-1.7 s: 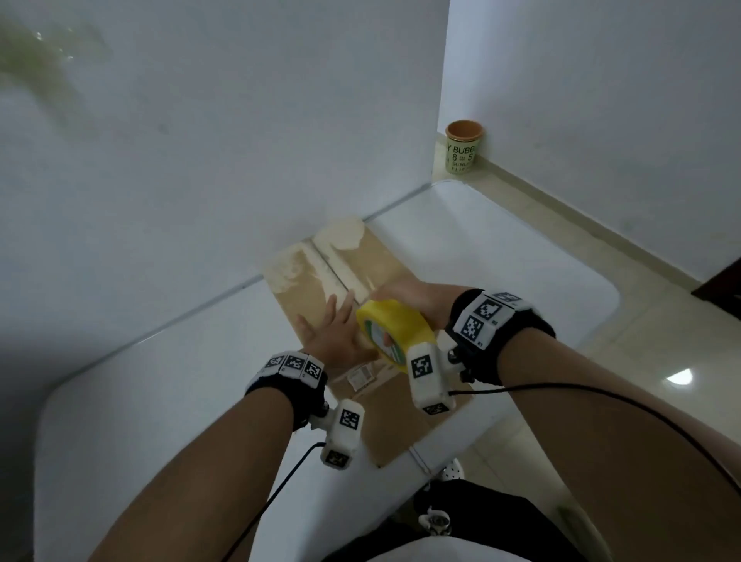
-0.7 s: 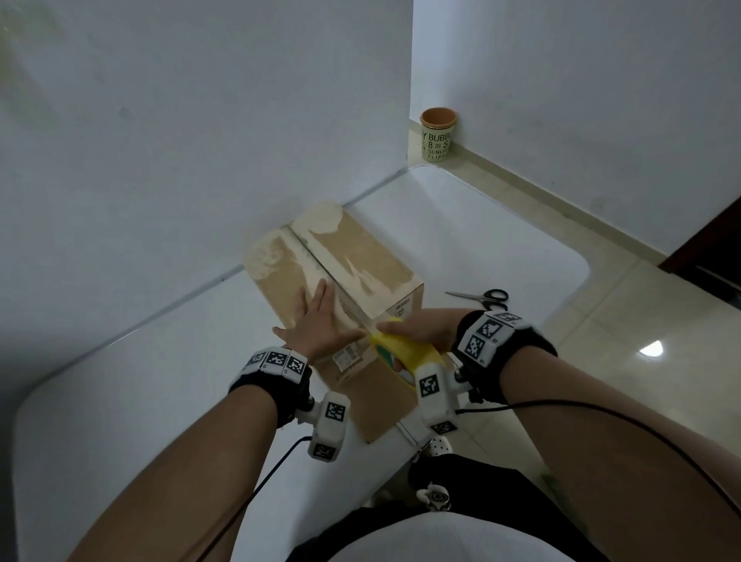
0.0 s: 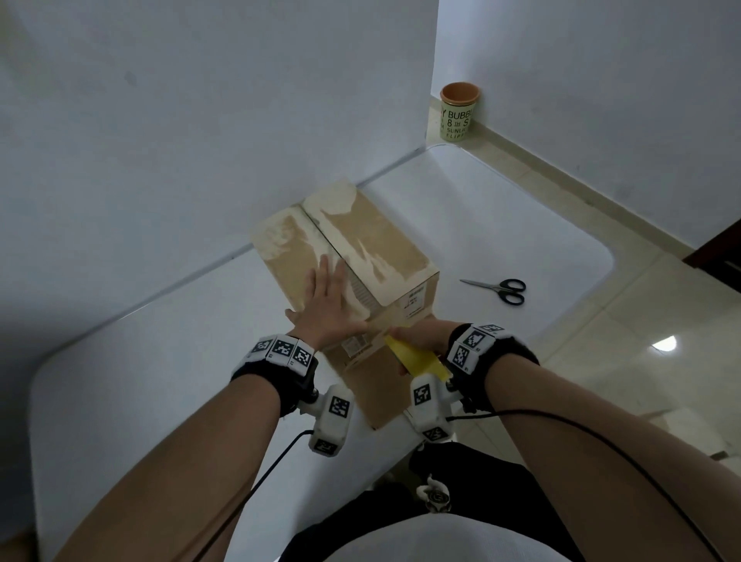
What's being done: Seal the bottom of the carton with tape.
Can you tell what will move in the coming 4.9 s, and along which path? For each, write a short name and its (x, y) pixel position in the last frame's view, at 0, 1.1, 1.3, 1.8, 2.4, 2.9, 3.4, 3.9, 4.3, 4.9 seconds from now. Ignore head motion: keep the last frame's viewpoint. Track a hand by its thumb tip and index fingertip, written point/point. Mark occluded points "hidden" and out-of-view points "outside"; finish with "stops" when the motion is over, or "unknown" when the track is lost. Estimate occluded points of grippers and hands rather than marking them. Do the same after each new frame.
black-handled scissors: (500, 290) (500, 290) (500, 290) (500, 290) (500, 290) (500, 290) (496, 287) (474, 273) (416, 223) (369, 292)
left hand: (380, 331)/(346, 262) (316, 224)/(301, 207) (342, 240)/(317, 218) (389, 338)/(363, 279) (370, 338)/(364, 280) (395, 264)/(381, 230) (415, 241)/(412, 232) (397, 223)/(405, 216) (356, 289)/(370, 297) (396, 344)/(399, 347)
right hand: (387, 328)/(408, 340) (393, 268)/(411, 257) (391, 269)/(414, 255) (386, 269)/(411, 259) (401, 272)/(414, 264) (466, 278)/(461, 283) (510, 296)/(506, 285) (479, 286)/(481, 281) (426, 243)/(417, 228) (379, 312)/(373, 280)

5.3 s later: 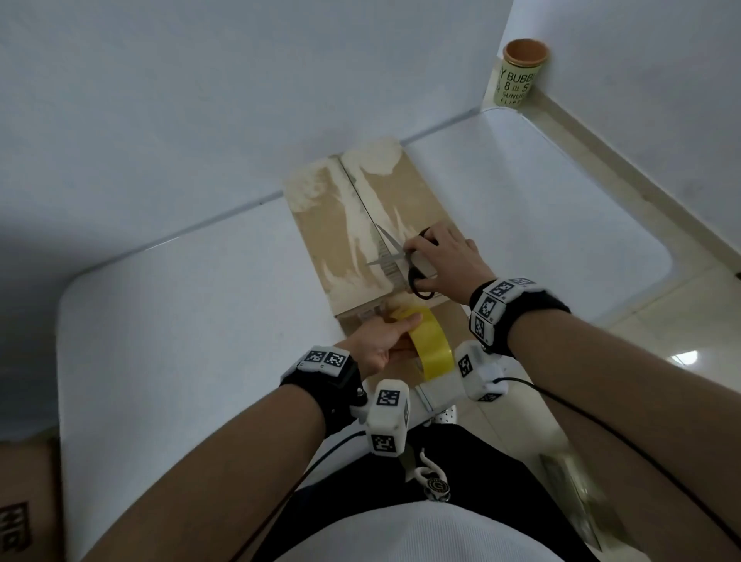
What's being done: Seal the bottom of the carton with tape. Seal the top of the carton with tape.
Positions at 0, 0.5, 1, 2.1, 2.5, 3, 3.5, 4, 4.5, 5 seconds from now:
yellow tape roll: (427, 342) (427, 345) (428, 352) (424, 356) (424, 355) (421, 359) (420, 372) (446, 349) (482, 315) (528, 289)
black-handled scissors: (402, 257) (406, 254) (407, 254) (458, 305) (456, 306) (463, 312) (488, 306) (506, 286) (508, 289) (511, 293)
left hand: (421, 318)/(422, 323) (425, 327)/(418, 314) (421, 323)/(418, 318) (424, 320)/(422, 319) (423, 320)/(421, 320) (425, 329)/(422, 326) (432, 343)/(435, 340) (456, 328)/(465, 326) (492, 285)/(504, 281) (528, 268)/(533, 255)
right hand: (413, 283)/(409, 248) (412, 283)/(409, 249) (412, 284)/(410, 251) (472, 317)/(463, 308) (457, 325)/(456, 320) (457, 328)/(463, 322) (479, 322)/(498, 325) (509, 301)/(516, 301) (516, 270)/(505, 277) (533, 258)/(528, 252)

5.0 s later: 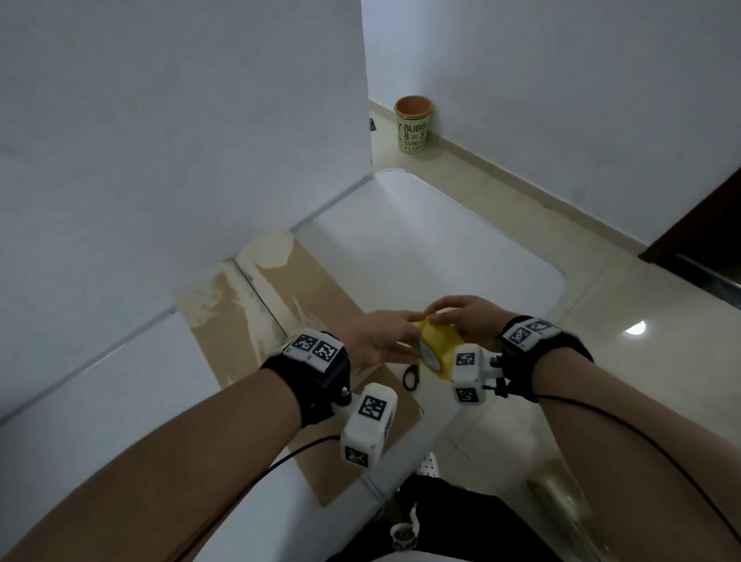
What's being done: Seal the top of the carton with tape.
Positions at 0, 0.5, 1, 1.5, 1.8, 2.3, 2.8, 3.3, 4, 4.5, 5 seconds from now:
brown cardboard carton: (292, 345) (292, 345) (286, 351) (279, 361) (282, 363) (280, 362) (298, 350) (334, 323) stops
yellow tape roll: (439, 346) (465, 311) (461, 314) (461, 314) (461, 314) (461, 314) (461, 314) (461, 314) (449, 279) (301, 259) (275, 306)
left hand: (423, 337)/(429, 319) (346, 287)/(358, 283) (276, 333)/(294, 323) (261, 364)/(271, 340) (261, 372)/(268, 344) (263, 371)/(269, 343) (280, 374)/(250, 336) (297, 319)/(293, 289) (341, 265)/(347, 246) (246, 216)/(271, 225) (236, 283)/(242, 285)
right hand: (431, 320)/(425, 316) (455, 307)/(442, 305) (390, 339)/(375, 346) (328, 419)/(291, 423) (295, 423)/(273, 422) (309, 423)/(292, 423) (376, 322)/(371, 345) (423, 323)/(416, 324) (436, 287)/(445, 289) (303, 277)/(319, 274) (261, 317)/(282, 312)

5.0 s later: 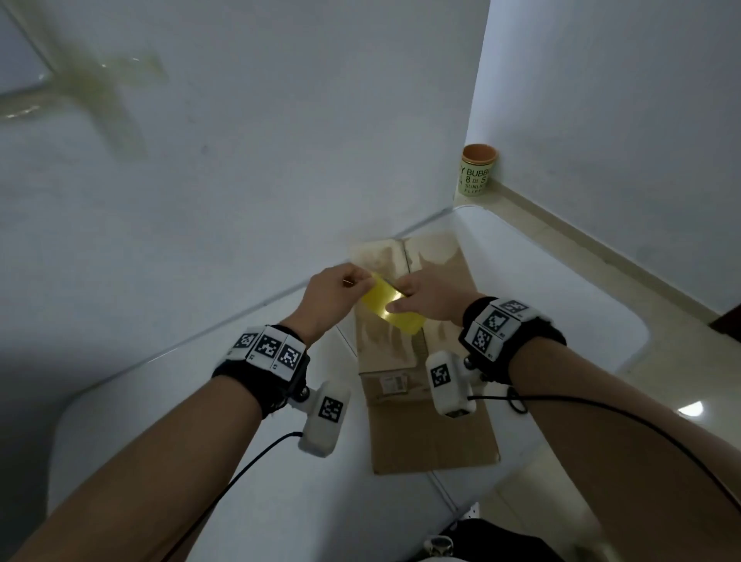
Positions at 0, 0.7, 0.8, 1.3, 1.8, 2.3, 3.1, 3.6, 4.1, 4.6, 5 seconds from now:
yellow tape roll: (390, 304) (429, 353) (434, 364) (462, 376) (465, 372) (452, 390) (426, 384) (426, 381) (425, 379) (443, 373) (464, 381)
left hand: (369, 276)/(370, 280) (361, 326)/(363, 333) (355, 325)/(357, 331) (335, 342)/(339, 347) (354, 378)/(353, 367) (352, 375)/(351, 367) (348, 378)/(351, 368) (317, 379)/(320, 353) (379, 370)/(378, 368) (395, 369)/(389, 357) (393, 369)/(387, 360)
right hand: (387, 309)/(400, 309) (384, 339)/(415, 335) (392, 345)/(423, 335) (416, 374)/(455, 370) (440, 372)/(455, 350) (427, 375)/(450, 375) (408, 358)/(416, 350) (405, 372)/(410, 367) (402, 363)/(412, 357) (414, 370)/(426, 356) (441, 382)/(447, 361)

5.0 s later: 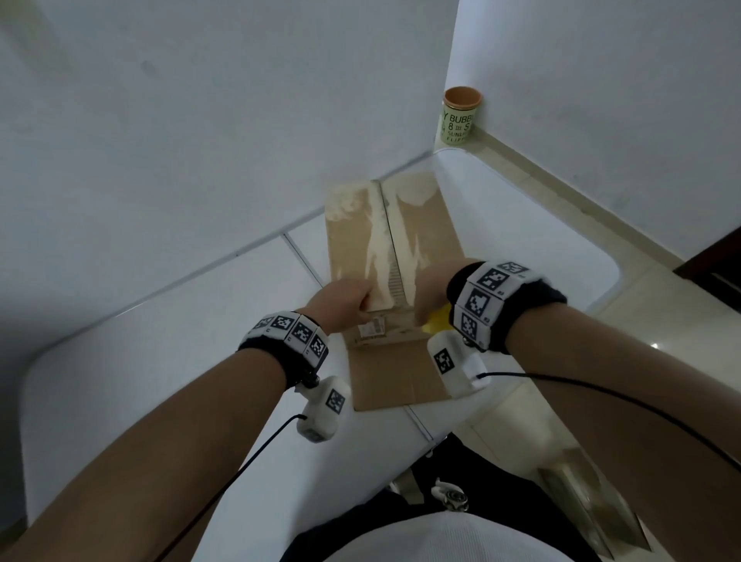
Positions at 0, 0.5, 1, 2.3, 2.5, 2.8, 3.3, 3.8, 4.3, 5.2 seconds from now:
yellow tape roll: (440, 320) (435, 319) (425, 314) (425, 310) (425, 311) (427, 311) (427, 309) stops
left hand: (370, 312)/(363, 303) (362, 316)/(354, 306) (314, 302)/(327, 311) (324, 302)/(322, 315) (320, 298)/(328, 321) (327, 293)/(328, 284) (353, 310)/(339, 327) (385, 310)/(382, 285) (334, 325)/(331, 337) (321, 312)/(323, 302)
right hand: (417, 319)/(424, 301) (399, 316)/(419, 300) (395, 313)/(415, 303) (393, 310)/(414, 292) (391, 312)/(414, 294) (392, 313)/(416, 296) (393, 310)/(414, 292) (402, 299)/(418, 285) (399, 312)/(416, 294) (404, 308)/(420, 288)

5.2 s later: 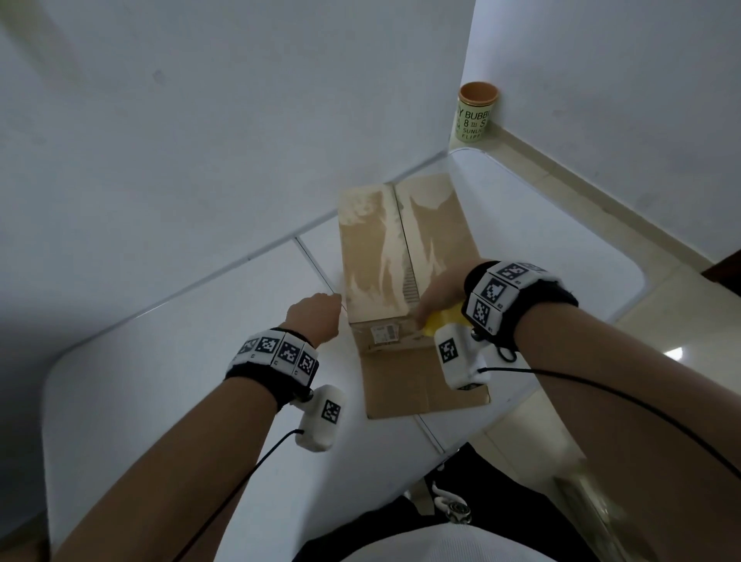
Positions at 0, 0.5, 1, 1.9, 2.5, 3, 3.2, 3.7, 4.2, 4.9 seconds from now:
brown cardboard carton: (411, 279) (417, 278) (422, 282) (426, 280) (426, 279) (425, 274) (423, 273) (428, 269) (432, 262) (437, 262)
yellow tape roll: (445, 319) (469, 326) (528, 319) (537, 317) (549, 300) (550, 288) (541, 290) (517, 296) (525, 305) (532, 291)
left hand: (332, 321)/(334, 310) (406, 318)/(412, 289) (406, 326)/(412, 283) (407, 323)/(406, 291) (409, 324)/(410, 287) (408, 324)/(409, 287) (409, 325)/(412, 284) (422, 324)/(417, 285) (497, 302)/(492, 282) (492, 302)/(489, 283)
right hand: (416, 322)/(432, 299) (442, 335)/(464, 314) (493, 314)/(533, 309) (518, 316)/(538, 304) (524, 304)/(537, 301) (517, 292)/(532, 287) (512, 294)/(530, 292) (505, 293)/(524, 292) (501, 300)/(542, 304) (527, 301)/(539, 289)

